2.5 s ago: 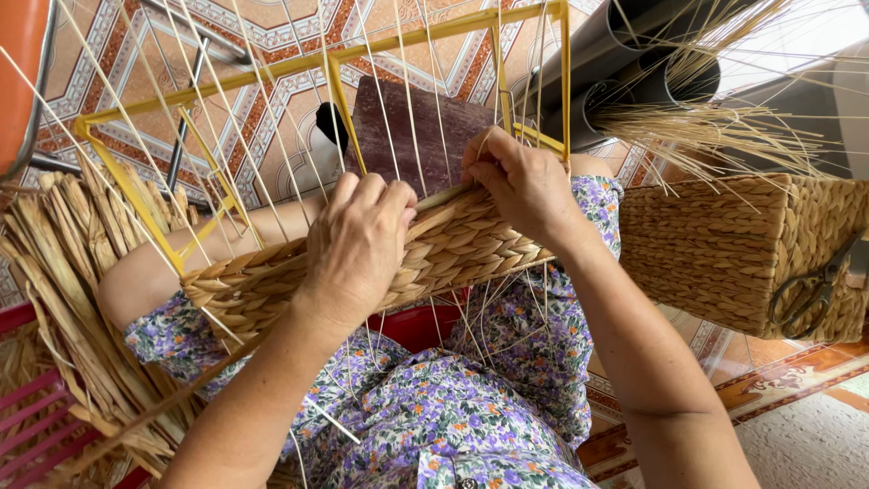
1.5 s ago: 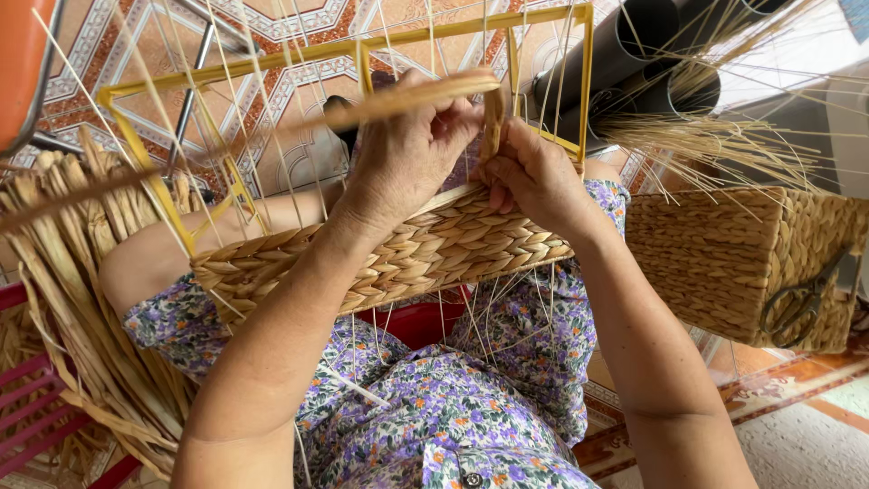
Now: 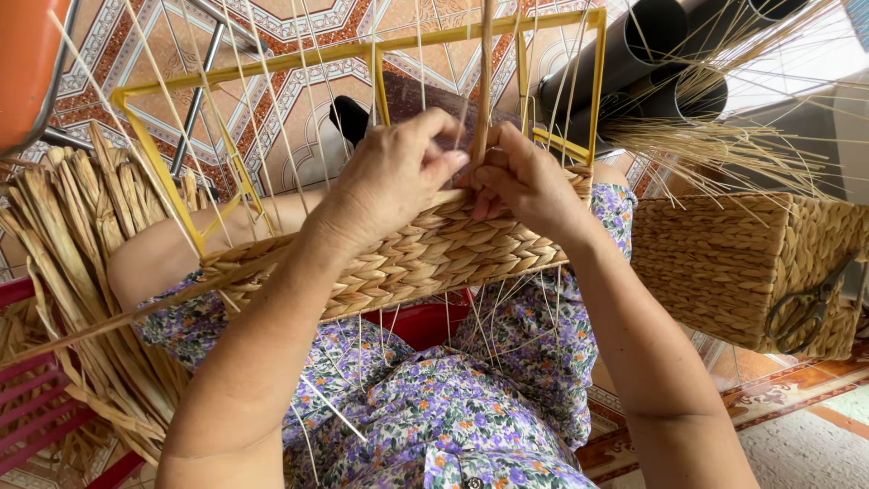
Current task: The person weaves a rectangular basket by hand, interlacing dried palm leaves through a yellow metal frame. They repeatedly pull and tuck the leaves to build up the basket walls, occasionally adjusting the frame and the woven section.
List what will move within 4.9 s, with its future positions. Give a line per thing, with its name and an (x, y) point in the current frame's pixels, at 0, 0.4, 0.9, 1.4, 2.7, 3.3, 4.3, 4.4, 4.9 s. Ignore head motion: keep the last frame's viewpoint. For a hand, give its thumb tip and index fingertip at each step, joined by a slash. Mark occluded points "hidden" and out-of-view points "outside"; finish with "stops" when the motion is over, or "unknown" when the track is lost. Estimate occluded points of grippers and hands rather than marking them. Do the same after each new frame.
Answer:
short dried leaf strand: hidden hidden hidden hidden hidden (400, 105) hidden hidden (339, 268)
slender brown dried leaf strand: (485, 75) (213, 344) (217, 225) (221, 101) (182, 323) hidden (271, 284) (270, 258) (378, 99)
left hand: (457, 161)/(454, 141) (408, 205)/(397, 170) (401, 224)/(409, 200) (425, 181)/(411, 194) (378, 232)/(400, 202) (399, 185)/(386, 138) (273, 305)/(261, 269) (256, 293)/(230, 271) (365, 161)/(380, 174)
right hand: (475, 172)/(469, 157) (455, 185)/(445, 177) (470, 166)/(473, 165) (448, 182)/(449, 173) (458, 155)/(456, 154) (432, 174)/(436, 155) (396, 228)/(383, 203) (391, 217)/(387, 208) (414, 191)/(411, 173)

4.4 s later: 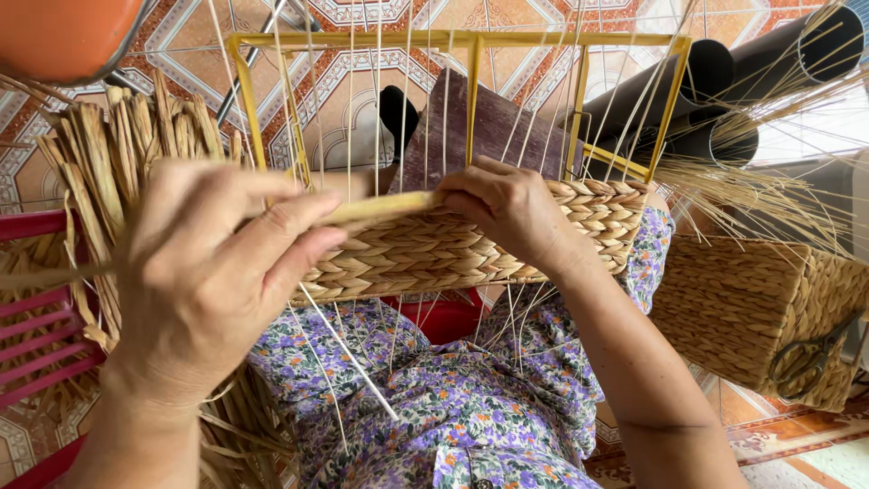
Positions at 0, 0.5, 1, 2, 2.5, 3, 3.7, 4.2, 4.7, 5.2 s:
woven basket on yellow metal frame: (455, 173) (447, 170) (453, 167) (457, 163) (469, 162) (458, 167) stops
short dried leaf strand: hidden (400, 237) (418, 242) (435, 124) (407, 155) (379, 185) stops
slender brown dried leaf strand: (346, 213) (451, 75) (205, 237) (134, 243) (127, 344) (237, 324) stops
long wide golden dried leaf strand: hidden hidden hidden hidden hidden (110, 219) (70, 198) (390, 294) (442, 346) (430, 306)
left hand: (331, 245)/(312, 219) (436, 138)/(444, 154) (394, 212)/(381, 190) (442, 184)/(436, 185) (375, 211)/(361, 213) (144, 227)/(122, 229) (38, 189)/(65, 197) (319, 397)/(374, 379) (451, 390)/(397, 385) (364, 379)/(404, 312)
right hand: (447, 198)/(444, 188) (471, 176)/(471, 158) (453, 176)/(459, 165) (448, 171)/(449, 164) (441, 175)/(446, 171) (526, 224)/(516, 216) (489, 233)/(476, 222) (477, 164)/(460, 155) (495, 359)/(519, 362) (698, 251)/(692, 240)

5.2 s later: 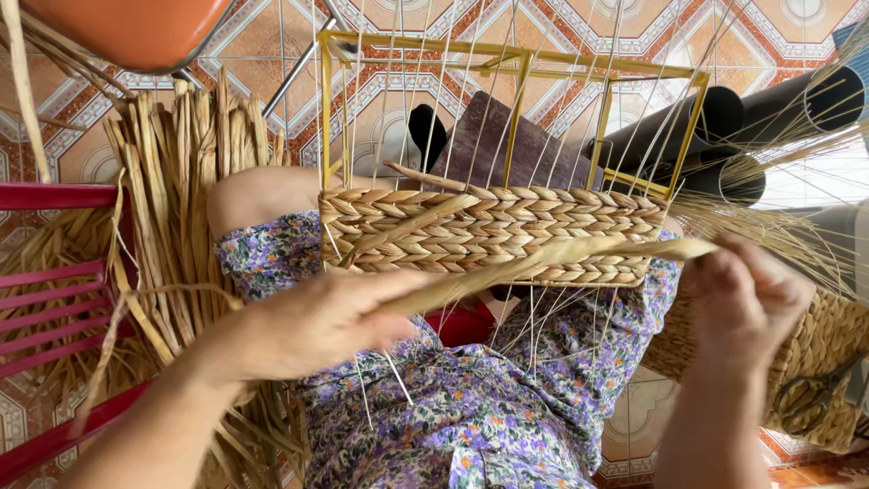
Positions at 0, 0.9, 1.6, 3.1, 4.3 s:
long wide golden dried leaf strand: (475, 281) (505, 332) (353, 270) (265, 200) (256, 203)
left hand: (419, 335)/(455, 281) (503, 360)/(458, 342) (164, 267)/(174, 250) (476, 200)/(476, 162) (471, 197)/(465, 189)
right hand: (724, 253)/(718, 243) (572, 350)/(597, 371) (580, 309)/(569, 285) (496, 182)/(489, 155) (483, 221)/(493, 219)

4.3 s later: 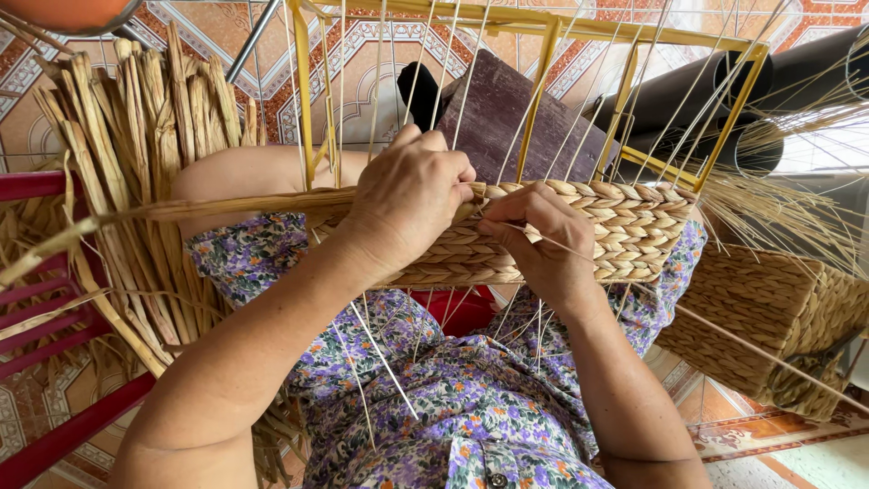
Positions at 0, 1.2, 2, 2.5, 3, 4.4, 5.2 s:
slender brown dried leaf strand: hidden (368, 63) (407, 193) (267, 263) (327, 204) (311, 218) (141, 317)
long wide golden dried leaf strand: (224, 206) (195, 247) (176, 303) (254, 298) (318, 294) (126, 60) (131, 296)
left hand: (467, 191)/(461, 183) (438, 169)/(424, 178) (389, 205)/(370, 191) (412, 189)/(413, 189) (323, 198)/(307, 184) (241, 77)/(322, 137) (370, 211)/(362, 198)
right hand: (482, 221)/(493, 220) (458, 167)/(463, 158) (438, 176)/(444, 174) (437, 176)/(437, 171) (440, 166)/(448, 157) (425, 156)/(425, 144) (417, 173)/(423, 164)

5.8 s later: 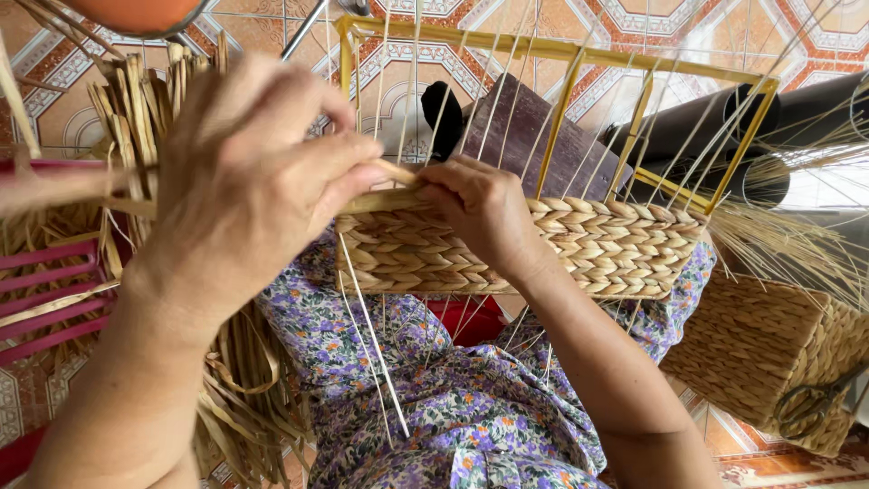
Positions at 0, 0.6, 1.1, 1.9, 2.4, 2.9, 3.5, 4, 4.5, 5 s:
woven basket on yellow metal frame: (534, 174) (537, 166) (546, 160) (548, 160) (539, 162) (536, 164) (548, 166) (543, 160) (537, 172) (542, 162)
slender brown dried leaf strand: (272, 166) (238, 173) (213, 178) (203, 194) (173, 278) (193, 230) (329, 86) (195, 153) (242, 177) (281, 196)
long wide golden dried leaf strand: (360, 204) (163, 263) (141, 252) (467, 57) (166, 180) (155, 190) (144, 200) (141, 235) (149, 258) (249, 252)
left hand: (381, 182)/(371, 163) (436, 188)/(434, 185) (372, 200)/(394, 163) (413, 104)/(415, 117) (360, 182)/(338, 144) (349, 206)/(364, 188) (371, 153)/(382, 156) (333, 174)/(319, 150) (359, 174)/(348, 170) (260, 202)/(255, 181)
right hand: (424, 187)/(421, 169) (428, 181)/(430, 164) (441, 151)/(443, 141) (436, 160)/(427, 129) (404, 178)/(403, 167) (419, 142)/(425, 142) (399, 162)/(400, 155) (386, 165)/(382, 164) (380, 174)/(372, 164) (373, 161)/(377, 154)

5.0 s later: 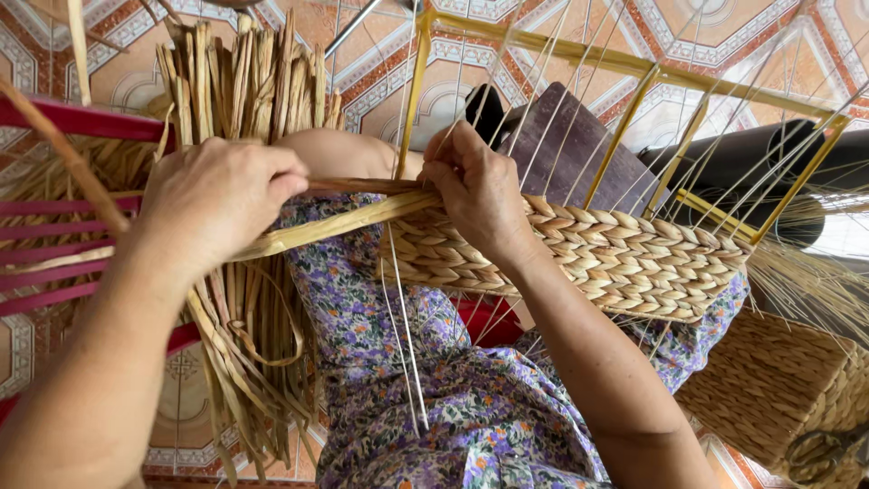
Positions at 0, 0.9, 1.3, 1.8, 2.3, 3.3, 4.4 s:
slender brown dried leaf strand: (339, 185) (354, 230) (361, 252) (321, 281) (321, 281) (321, 281) (273, 166)
long wide golden dried leaf strand: (299, 235) (406, 65) (411, 63) (430, 37) (374, 95) (229, 98) (201, 97)
left hand: (317, 187)/(313, 167) (398, 160)/(391, 156) (381, 191)/(379, 215) (389, 125)/(407, 107) (341, 151)/(348, 156) (186, 116)/(202, 114) (374, 174)/(379, 178)
right hand: (429, 161)/(434, 156) (429, 165)/(433, 148) (430, 156)/(440, 135) (408, 149)/(411, 152) (442, 142)/(427, 133) (359, 167)/(371, 144) (351, 139)/(376, 133)

